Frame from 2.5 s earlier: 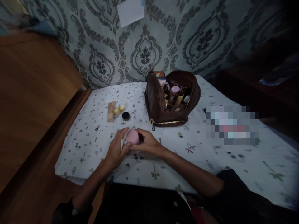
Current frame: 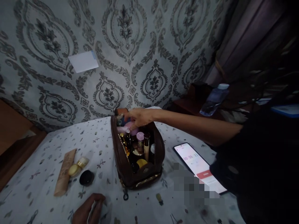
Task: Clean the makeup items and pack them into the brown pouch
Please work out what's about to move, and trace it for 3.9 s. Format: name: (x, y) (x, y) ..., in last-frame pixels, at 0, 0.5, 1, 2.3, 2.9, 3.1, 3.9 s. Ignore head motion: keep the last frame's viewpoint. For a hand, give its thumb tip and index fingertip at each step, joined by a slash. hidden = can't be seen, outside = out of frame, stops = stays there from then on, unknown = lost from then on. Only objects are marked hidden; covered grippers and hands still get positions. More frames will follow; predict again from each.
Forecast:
small black round jar: (86, 178) (86, 178) (86, 178) (86, 178) (86, 178) (86, 178) (91, 200)
beige cosmetic tube: (65, 172) (65, 172) (65, 172) (65, 172) (57, 185) (53, 210) (60, 213)
crumpled white wipe: hidden hidden (91, 213) (57, 198) hidden hidden (74, 209)
right hand: (130, 130)/(125, 124) (134, 134)/(128, 129) (133, 130)/(133, 132) (121, 129)/(122, 131) outside outside/(66, 212) (77, 215)/(77, 209)

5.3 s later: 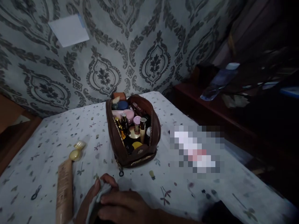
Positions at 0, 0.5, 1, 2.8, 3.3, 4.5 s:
small black round jar: hidden hidden (131, 143) (131, 129) stops
small jar with yellow lid: (75, 155) (75, 155) (75, 155) (75, 155) (75, 155) (87, 177)
crumpled white wipe: (99, 196) (105, 199) (111, 203) (108, 207) hidden (80, 184)
left hand: (102, 179)/(112, 186) (112, 190)/(116, 185) (109, 191)/(122, 195) (105, 181)/(118, 193) (75, 174)/(84, 174) (86, 180)/(83, 166)
right hand: outside/(97, 212) outside/(101, 195) (130, 151)/(126, 133) (129, 126)/(129, 133) (101, 204)/(115, 216) (98, 175)/(93, 170)

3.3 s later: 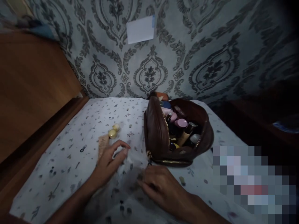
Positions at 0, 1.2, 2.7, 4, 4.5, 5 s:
small jar with yellow lid: (113, 133) (118, 155) (117, 161) (117, 168) (119, 170) (118, 165)
crumpled white wipe: hidden (114, 157) (110, 160) (112, 168) (112, 172) (112, 165)
left hand: (128, 147)/(129, 150) (120, 156)/(117, 144) (111, 147)/(114, 151) (114, 169)/(116, 164) (116, 156)/(112, 165) (114, 151)/(118, 158)
right hand: (140, 179)/(151, 194) (130, 157)/(129, 151) (112, 171)/(114, 157) (115, 179)/(114, 169) (114, 182)/(115, 170) (113, 181)/(116, 161)

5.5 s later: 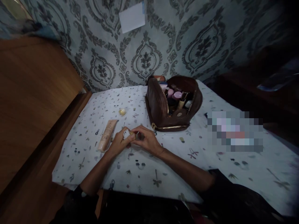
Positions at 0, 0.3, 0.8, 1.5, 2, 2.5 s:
small jar with yellow lid: (133, 136) (130, 139) (130, 136) (127, 141) (130, 135) (131, 135)
crumpled white wipe: (126, 134) (125, 140) (124, 131) (125, 136) (125, 140) (122, 132)
left hand: (135, 134)/(131, 136) (131, 129)/(130, 140) (131, 128)/(130, 134) (129, 128)/(128, 136) (124, 125)/(130, 140) (128, 128)/(126, 135)
right hand: (129, 140)/(130, 133) (128, 145)/(128, 135) (127, 141)/(129, 132) (127, 146)/(126, 138) (128, 140)/(132, 134) (128, 141)/(129, 131)

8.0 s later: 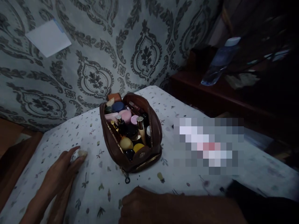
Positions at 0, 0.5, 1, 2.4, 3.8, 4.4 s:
small jar with yellow lid: (82, 153) (81, 161) (97, 208) outside outside outside
crumpled white wipe: (74, 157) (75, 165) (94, 207) (81, 217) (88, 211) (83, 214)
left hand: (80, 156)/(79, 149) (85, 162)/(84, 156) (105, 197)/(103, 185) (83, 210)/(92, 205) (96, 213)/(96, 195) (90, 210)/(95, 201)
right hand: outside outside (100, 219)/(99, 202) outside/(92, 220) outside/(99, 213) outside/(96, 210)

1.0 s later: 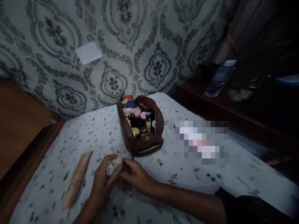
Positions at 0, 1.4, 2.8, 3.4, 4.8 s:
small jar with yellow lid: (117, 162) (105, 187) (110, 178) (106, 180) (107, 182)
crumpled white wipe: (111, 168) (102, 172) (106, 171) (103, 171) (100, 173)
left hand: (119, 163)/(117, 158) (105, 167)/(109, 168) (112, 171)/(112, 163) (109, 168)/(111, 166) (106, 169)/(107, 170)
right hand: (116, 173)/(114, 166) (107, 196)/(109, 176) (109, 183)/(114, 174) (108, 187)/(111, 172) (107, 187)/(111, 172)

